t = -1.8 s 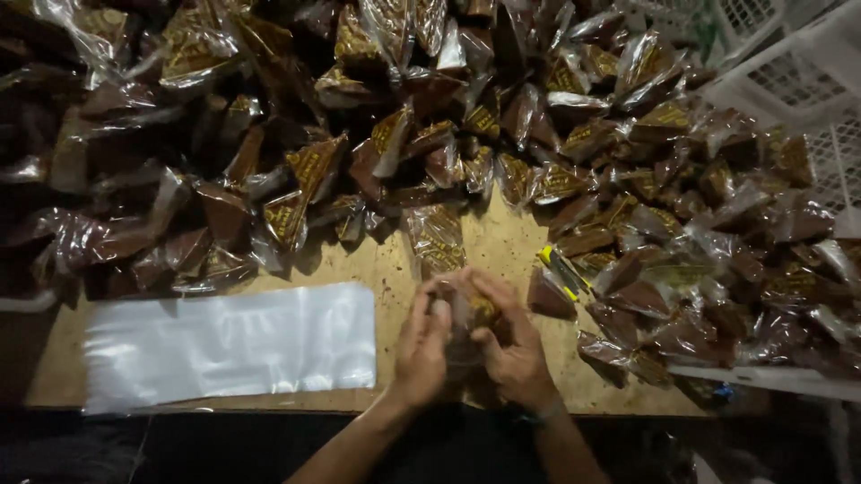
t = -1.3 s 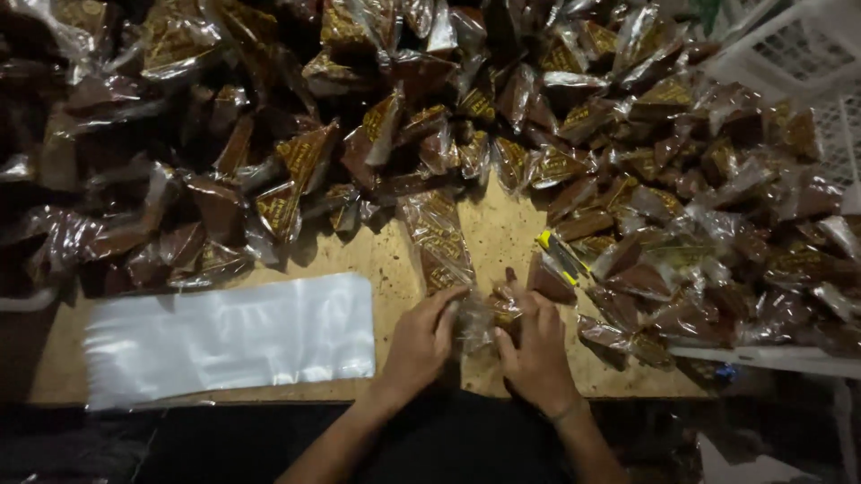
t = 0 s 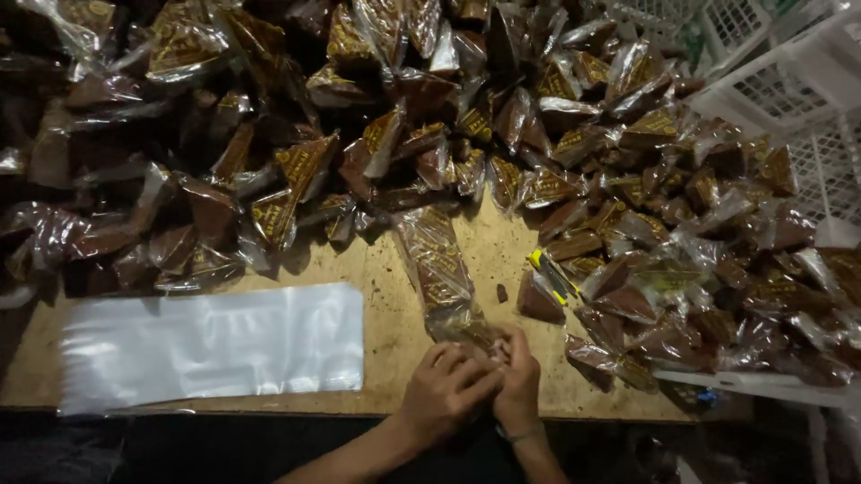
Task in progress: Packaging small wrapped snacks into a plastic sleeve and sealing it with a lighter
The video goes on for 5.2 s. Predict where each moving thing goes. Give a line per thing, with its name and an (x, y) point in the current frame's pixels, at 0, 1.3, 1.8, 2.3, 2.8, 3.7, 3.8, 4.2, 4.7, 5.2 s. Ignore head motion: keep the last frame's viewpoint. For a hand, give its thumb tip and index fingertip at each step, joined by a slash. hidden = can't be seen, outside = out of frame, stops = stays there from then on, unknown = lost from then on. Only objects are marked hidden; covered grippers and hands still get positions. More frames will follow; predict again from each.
clear plastic snack sleeve: (444, 285) (438, 285) (485, 330) (469, 342) (463, 338) (469, 337) (464, 332) (468, 333) (470, 353) (454, 348)
left hand: (498, 381)/(502, 371) (467, 366)/(470, 333) (479, 303)/(488, 213) (468, 310)/(478, 315) (466, 275)/(479, 286) (458, 332)/(457, 326) (458, 322)/(457, 314) (456, 326)/(459, 315) (494, 364)/(499, 348) (470, 337)/(464, 337)
right hand: (490, 353)/(497, 326) (478, 329)/(475, 300) (570, 398)/(546, 351) (496, 353)/(461, 333) (547, 293)/(540, 298) (553, 310)/(551, 306) (542, 316)/(551, 316) (514, 314)/(525, 345) (507, 345)/(528, 341) (487, 325)/(490, 307)

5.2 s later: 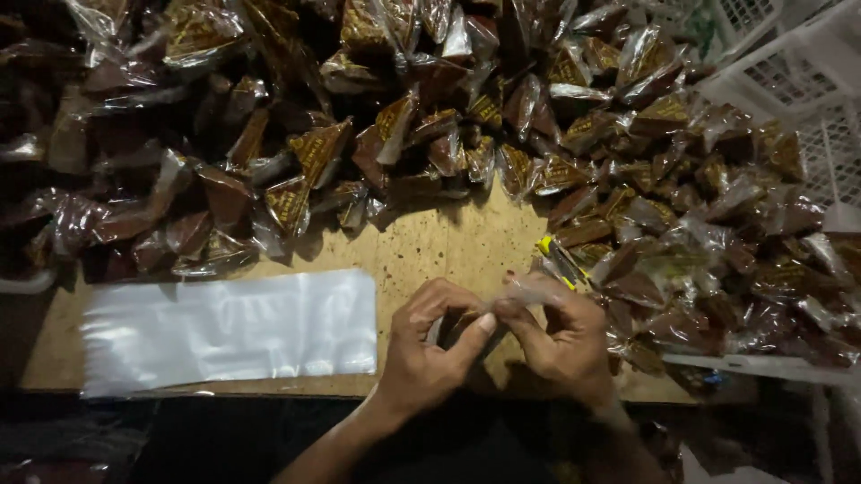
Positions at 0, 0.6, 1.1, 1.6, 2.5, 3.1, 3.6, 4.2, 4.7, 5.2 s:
clear plastic snack sleeve: (471, 329) (474, 335) (481, 334) (471, 315) (482, 320) (524, 352) hidden hidden hidden hidden
clear plastic snack sleeve: hidden hidden hidden hidden hidden hidden hidden (286, 327) (372, 324) (379, 276)
yellow and black stapler: (561, 262) (561, 262) (561, 262) (552, 251) (561, 264) (550, 240) stops
left hand: (488, 317)/(482, 318) (490, 309)/(498, 297) (501, 312)/(487, 290) (468, 286)/(468, 300) (521, 293)/(520, 292) (500, 309)/(516, 307) (345, 288)/(332, 289) (350, 286)/(343, 280) (377, 333)/(379, 314) (457, 363)/(442, 341)
right hand: (503, 308)/(504, 290) (501, 316)/(500, 296) (506, 324)/(513, 320) (540, 248)/(552, 241) (574, 201)/(553, 241) (541, 296)/(479, 312) (460, 304)/(461, 316) (461, 275)/(458, 264) (444, 293)/(442, 286) (448, 297)/(443, 276)

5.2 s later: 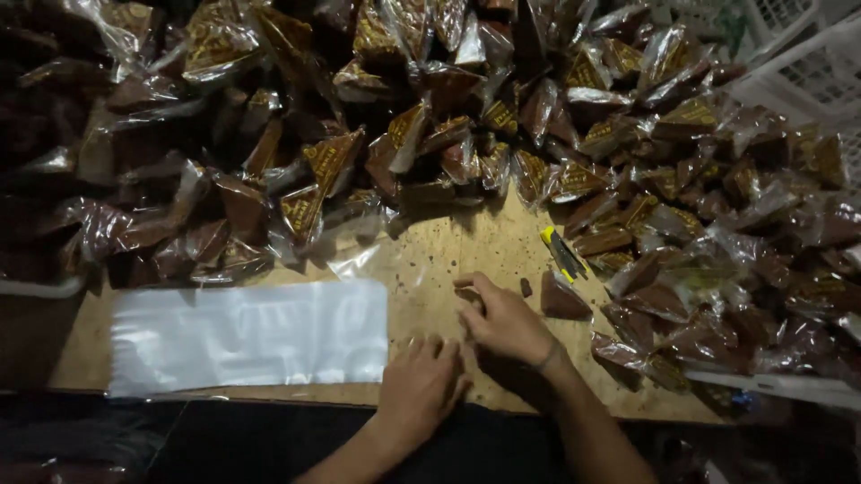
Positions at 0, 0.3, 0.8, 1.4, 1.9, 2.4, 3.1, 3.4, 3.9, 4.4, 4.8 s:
clear plastic snack sleeve: (390, 285) (381, 294) (409, 284) (418, 294) (405, 285) (405, 288) (400, 283) (410, 281) (418, 271) (427, 272) (449, 280)
bunch of wrapped brown snacks: hidden hidden (432, 192) (433, 193) (485, 269) (506, 265) (492, 295) (508, 341) (523, 338) (498, 336) (506, 329)
left hand: (468, 375)/(453, 352) (456, 371)/(439, 374) (453, 364)/(460, 336) (461, 375)/(461, 358) (452, 334)/(448, 330) (451, 351)/(464, 323) (458, 352)/(466, 310) (444, 345)/(464, 308) (458, 323)/(474, 296) (470, 342)/(481, 288) (488, 328)/(518, 302)
right hand: (459, 307)/(454, 286) (422, 167)/(374, 145) (440, 200)/(449, 197) (437, 210)/(445, 176) (512, 288)/(535, 299) (485, 257)/(508, 244) (477, 314)/(489, 282) (517, 367)/(546, 318) (539, 363)/(556, 326) (490, 339)/(513, 313) (503, 342)/(502, 314)

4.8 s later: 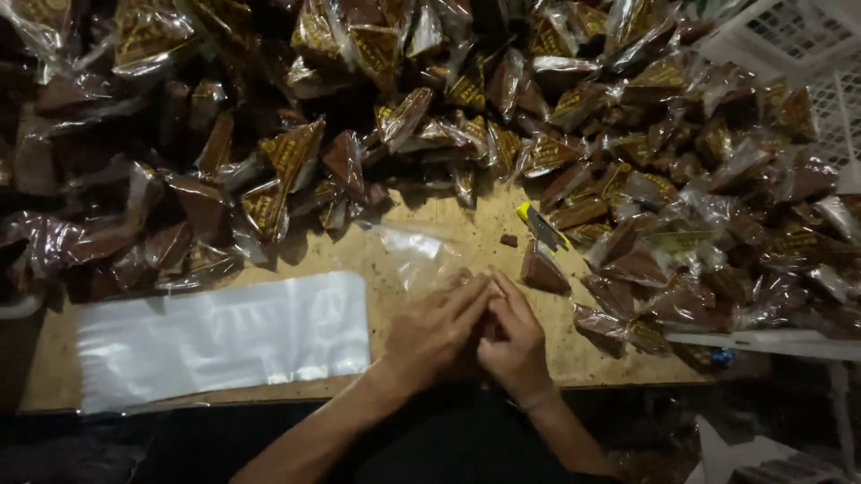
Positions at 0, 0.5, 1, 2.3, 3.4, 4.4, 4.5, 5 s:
clear plastic snack sleeve: (424, 265) (452, 250) (459, 263) (459, 262) (445, 272) (431, 252) stops
bunch of wrapped brown snacks: (487, 309) (470, 266) (469, 263) (470, 260) (455, 270) (422, 224) (425, 225) hidden
wrapped brown triangular snack: (542, 270) (542, 270) (547, 271) (506, 305) (474, 311) hidden hidden hidden
wrapped brown triangular snack: hidden hidden hidden hidden (567, 184) (567, 184) (571, 189) (449, 254)
left hand: (467, 310)/(495, 282) (475, 315)/(477, 298) (481, 322)/(489, 296) (456, 312)/(441, 254) (463, 352)/(455, 302) (465, 308)/(468, 281) (470, 310)/(472, 283) (476, 274)/(460, 240)
right hand: (485, 323)/(481, 295) (478, 285)/(487, 250) (537, 268)/(550, 259) (501, 325)/(511, 294) (478, 327)/(475, 317) (498, 291)/(492, 245) (562, 218)/(568, 202) (509, 180)/(510, 162)

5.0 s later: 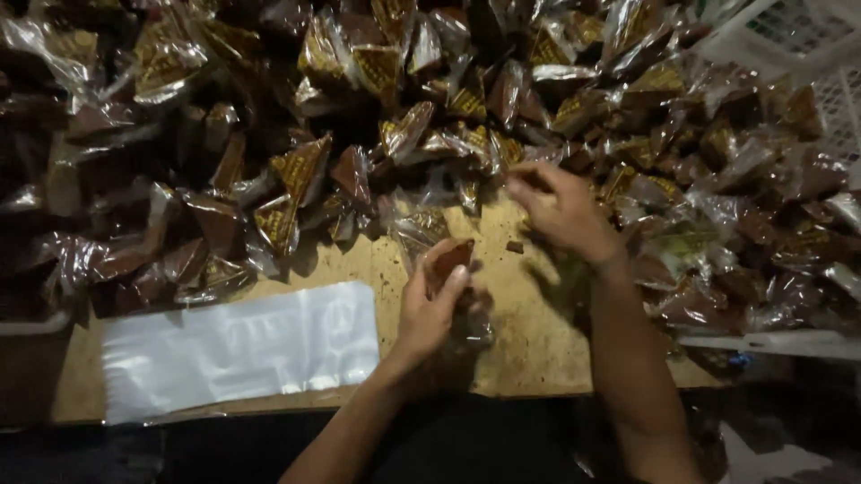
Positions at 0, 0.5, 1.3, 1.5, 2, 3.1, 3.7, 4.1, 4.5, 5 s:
clear plastic snack sleeve: (433, 255) (433, 255) (426, 262) (429, 260) (434, 281) (443, 276) stops
wrapped brown triangular snack: (451, 262) (442, 255) (509, 291) (502, 339) (476, 324) hidden hidden hidden hidden hidden
wrapped brown triangular snack: (531, 172) (529, 185) (515, 274) (504, 327) (469, 316) hidden hidden hidden hidden hidden
wrapped brown triangular snack: hidden hidden hidden hidden (326, 218) (327, 212) (416, 257) (416, 318) (405, 323) (427, 352)
wrapped brown triangular snack: hidden hidden (464, 194) (464, 194) (464, 194) (469, 190) (502, 207) (538, 283) (525, 289) (459, 350)
left hand: (477, 282)/(462, 248) (464, 292)/(412, 235) (472, 338)/(478, 315) (446, 339)/(455, 307) (470, 361)/(500, 326) (344, 236)/(329, 206) (397, 290)/(394, 262) (453, 316)/(408, 276) (433, 328)/(393, 289) (412, 335)/(392, 291)
right hand: (509, 189)/(509, 171) (520, 206)/(557, 174) (507, 309)/(542, 268) (519, 356)/(544, 303) (498, 349)/(491, 319) (476, 190)/(476, 180) (503, 226)/(502, 202) (535, 293)/(544, 266) (518, 296)/(532, 278) (467, 355)/(461, 323)

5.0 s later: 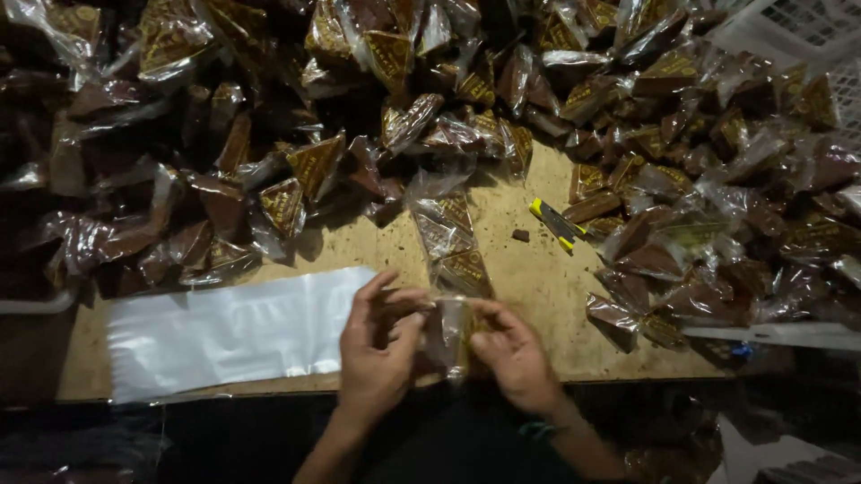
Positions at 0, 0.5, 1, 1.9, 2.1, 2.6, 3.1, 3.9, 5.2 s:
wrapped brown triangular snack: (433, 333) (458, 312) (525, 268) (465, 307) (457, 294) hidden hidden hidden hidden
wrapped brown triangular snack: (464, 333) (472, 319) (533, 271) (475, 312) (464, 300) hidden hidden hidden hidden
wrapped brown triangular snack: hidden hidden (412, 122) (412, 122) (412, 122) (412, 122) (412, 122) (415, 110) (504, 332)
wrapped brown triangular snack: hidden hidden (588, 180) (588, 180) (588, 180) (588, 180) (588, 180) (558, 162) (514, 346)
left hand: (418, 318)/(398, 273) (447, 287)/(462, 273) (478, 342)/(473, 309) (442, 329)/(429, 293) (443, 333)/(430, 293) (478, 343)/(478, 328) (474, 335)/(473, 318) (415, 138)/(404, 90) (473, 349)/(491, 305)
right hand: (472, 338)/(466, 307) (468, 340)/(473, 310) (519, 289)/(518, 251) (461, 333)/(472, 316) (461, 313)/(449, 301) (475, 301)/(486, 263) (563, 239)/(552, 209) (554, 177)/(558, 144) (501, 359)/(536, 324)

